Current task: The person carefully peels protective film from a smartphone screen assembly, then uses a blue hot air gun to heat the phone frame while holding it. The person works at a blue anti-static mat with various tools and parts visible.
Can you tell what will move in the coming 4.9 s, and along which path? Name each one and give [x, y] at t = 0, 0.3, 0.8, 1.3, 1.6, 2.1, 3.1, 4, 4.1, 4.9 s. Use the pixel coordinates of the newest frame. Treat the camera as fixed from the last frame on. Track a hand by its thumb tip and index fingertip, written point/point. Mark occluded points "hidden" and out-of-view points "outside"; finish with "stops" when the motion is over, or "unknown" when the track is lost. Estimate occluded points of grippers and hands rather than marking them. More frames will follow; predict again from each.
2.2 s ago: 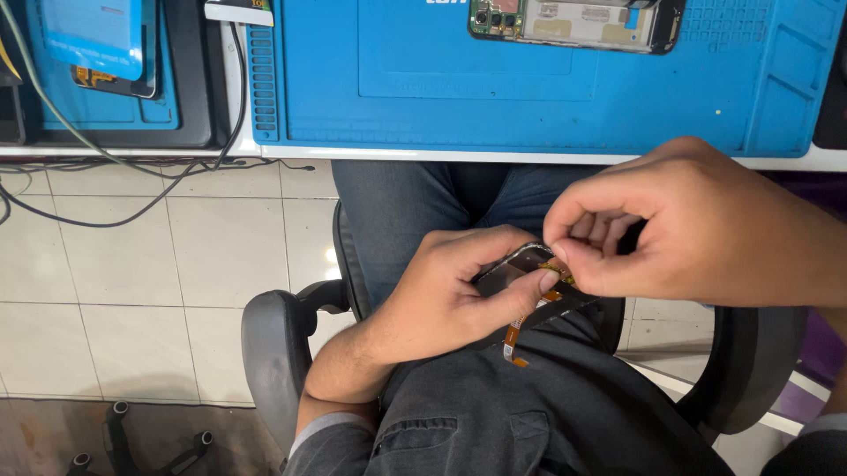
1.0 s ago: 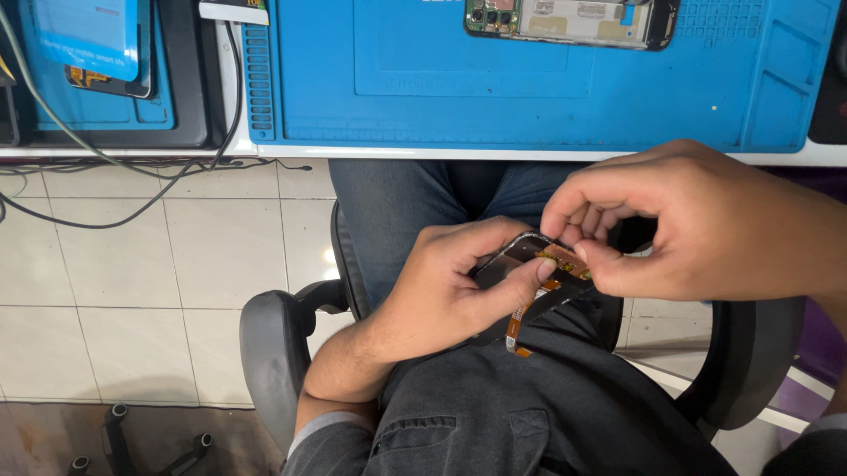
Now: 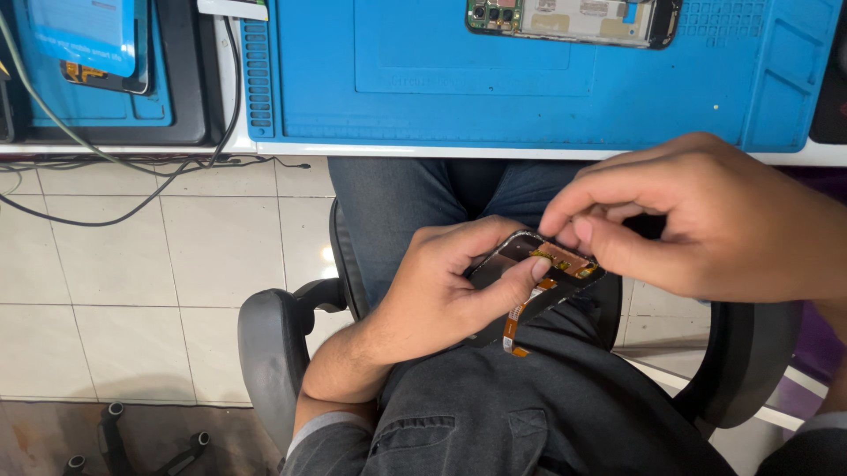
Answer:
left hand: [541, 274]/[546, 251] [533, 270]/[537, 251] [531, 270]/[531, 251] [532, 272]/[535, 250] [532, 270]/[535, 247] [537, 276]/[539, 256] [536, 273]/[539, 254] [542, 294]/[547, 270] [543, 291]/[545, 271] [546, 296]/[553, 267]
right hand: [582, 239]/[558, 235] [573, 244]/[579, 221] [567, 254]/[542, 236] [560, 252]/[544, 239] [570, 258]/[550, 243] [555, 256]/[543, 246] [562, 271]/[543, 252] [557, 258]/[535, 250] [558, 268]/[543, 255] [565, 272]/[547, 262]

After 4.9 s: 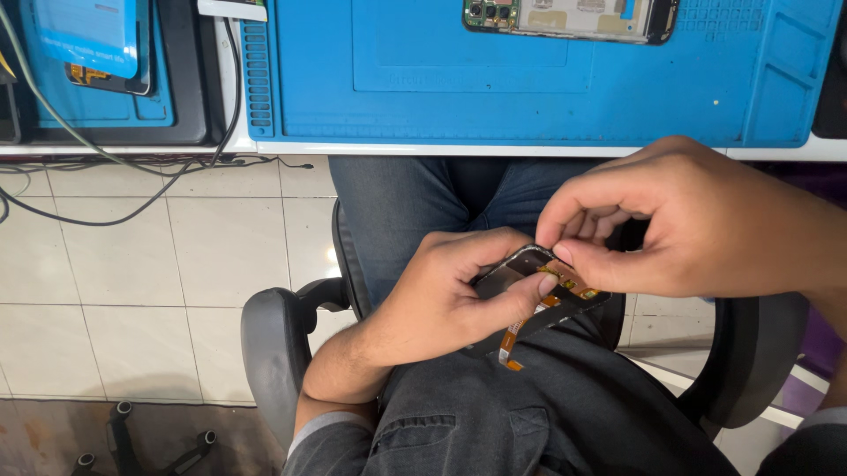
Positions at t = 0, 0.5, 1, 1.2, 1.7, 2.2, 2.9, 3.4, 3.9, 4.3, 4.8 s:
left hand: [546, 292]/[552, 263] [543, 288]/[552, 260] [545, 286]/[553, 260] [545, 283]/[552, 259] [544, 282]/[548, 261] [546, 282]/[551, 259] [549, 282]/[552, 264] [534, 274]/[538, 254] stops
right hand: [564, 269]/[546, 258] [556, 266]/[550, 243] [567, 269]/[548, 242] [555, 258]/[549, 239] [556, 257]/[542, 239] [563, 257]/[545, 244] [569, 259]/[545, 242] [584, 249]/[561, 230] [565, 260]/[544, 244] [589, 262]/[546, 243] [570, 263]/[539, 247]

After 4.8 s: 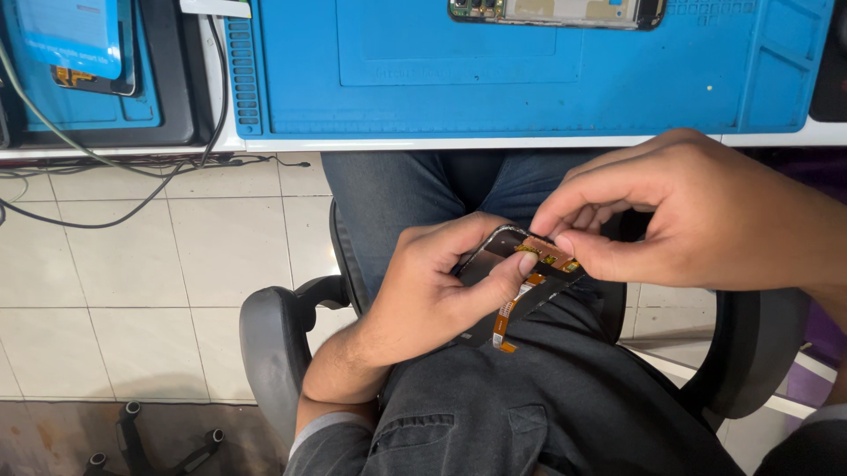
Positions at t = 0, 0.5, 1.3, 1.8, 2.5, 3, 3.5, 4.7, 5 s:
left hand: [527, 266]/[528, 247] [523, 263]/[524, 241] [511, 265]/[511, 253] [508, 261]/[508, 247] [522, 253]/[519, 237] [539, 273]/[528, 248] [534, 262]/[525, 246] [530, 261]/[521, 241] [521, 252]/[510, 233]
right hand: [564, 257]/[533, 242] [580, 254]/[541, 241] [632, 230]/[604, 229] [745, 272]/[742, 270] [576, 242]/[564, 237] [573, 258]/[563, 243] [591, 254]/[562, 243] [583, 257]/[563, 250] [592, 254]/[546, 237]

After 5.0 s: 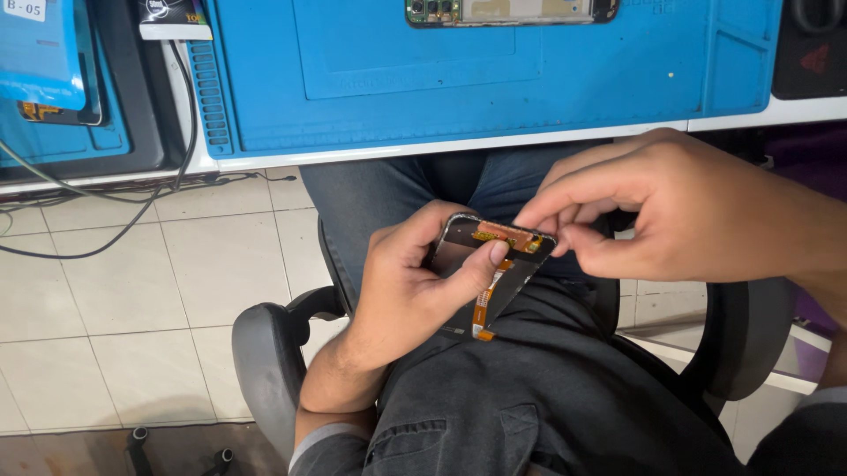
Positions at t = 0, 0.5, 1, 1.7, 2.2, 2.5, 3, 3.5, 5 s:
left hand: [500, 253]/[489, 235] [505, 255]/[491, 239] [494, 241]/[481, 227] [493, 242]/[475, 226] [486, 233]/[473, 221] [496, 236]/[480, 224] [501, 240]/[485, 224] [500, 241]/[482, 222] [490, 250]/[478, 236]
right hand: [571, 250]/[525, 235] [556, 242]/[536, 238] [566, 231]/[531, 215] [559, 220]/[543, 211] [559, 219]/[532, 204] [558, 203]/[543, 198] [568, 222]/[544, 213] [561, 218]/[544, 208] [546, 230]/[524, 225]

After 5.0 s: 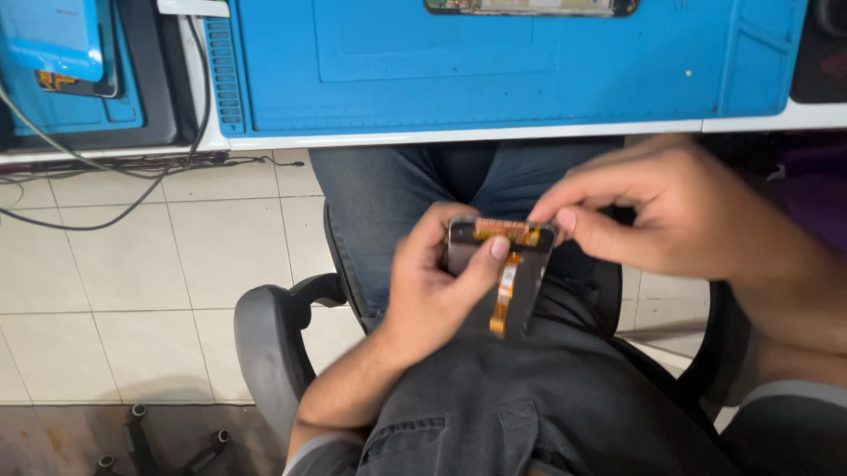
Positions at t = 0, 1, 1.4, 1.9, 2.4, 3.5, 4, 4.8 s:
smartphone screen assembly with orange flex cable: [498, 272] [492, 328] [494, 328] [493, 329] [491, 327] [469, 261] [480, 167] [495, 152]
left hand: [503, 243]/[491, 228] [518, 298]/[503, 283] [524, 306]/[508, 283] [523, 304]/[507, 283] [521, 303]/[505, 281] [499, 217]/[479, 198] [492, 82]/[464, 74] [531, 92]/[510, 67]
right hand: [562, 225]/[539, 219] [537, 280]/[533, 278] [542, 290]/[538, 283] [550, 279]/[538, 283] [533, 283]/[530, 282] [524, 215]/[524, 197] [594, 50]/[598, 56] [555, 84]/[548, 65]

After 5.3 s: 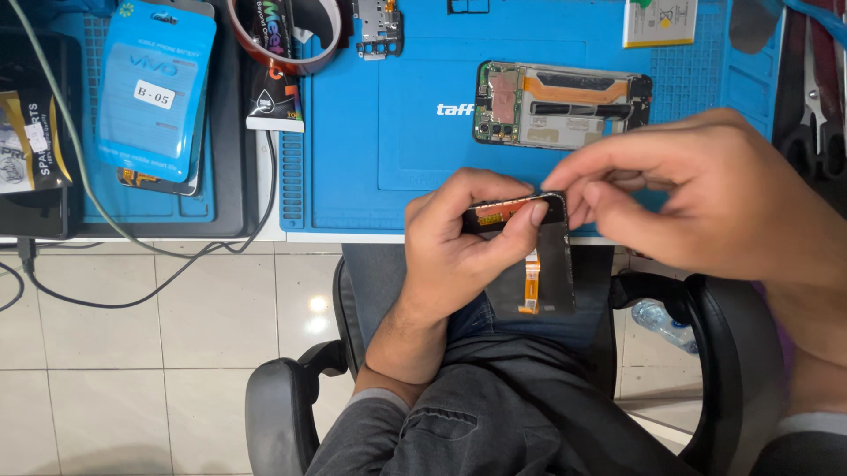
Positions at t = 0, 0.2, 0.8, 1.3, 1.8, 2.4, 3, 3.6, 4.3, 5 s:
smartphone screen assembly with orange flex cable: [523, 251] [522, 257] [526, 255] [527, 267] [531, 272] [535, 265] [535, 260] [535, 257] [534, 260] [534, 279]
left hand: [542, 210]/[523, 194] [542, 216]/[519, 200] [553, 220]/[529, 203] [549, 231]/[527, 215] [543, 232]/[517, 212] [546, 226]/[520, 207] [542, 220]/[514, 204] [535, 209]/[508, 196] [530, 206]/[508, 196] [528, 209]/[509, 197]
right hand: [591, 197]/[567, 184] [590, 197]/[573, 187] [574, 213]/[567, 192] [569, 214]/[568, 205] [586, 203]/[565, 198] [572, 205]/[569, 194] [561, 196]/[558, 187] [572, 211]/[557, 189] [571, 217]/[550, 186] [660, 216]/[643, 221]

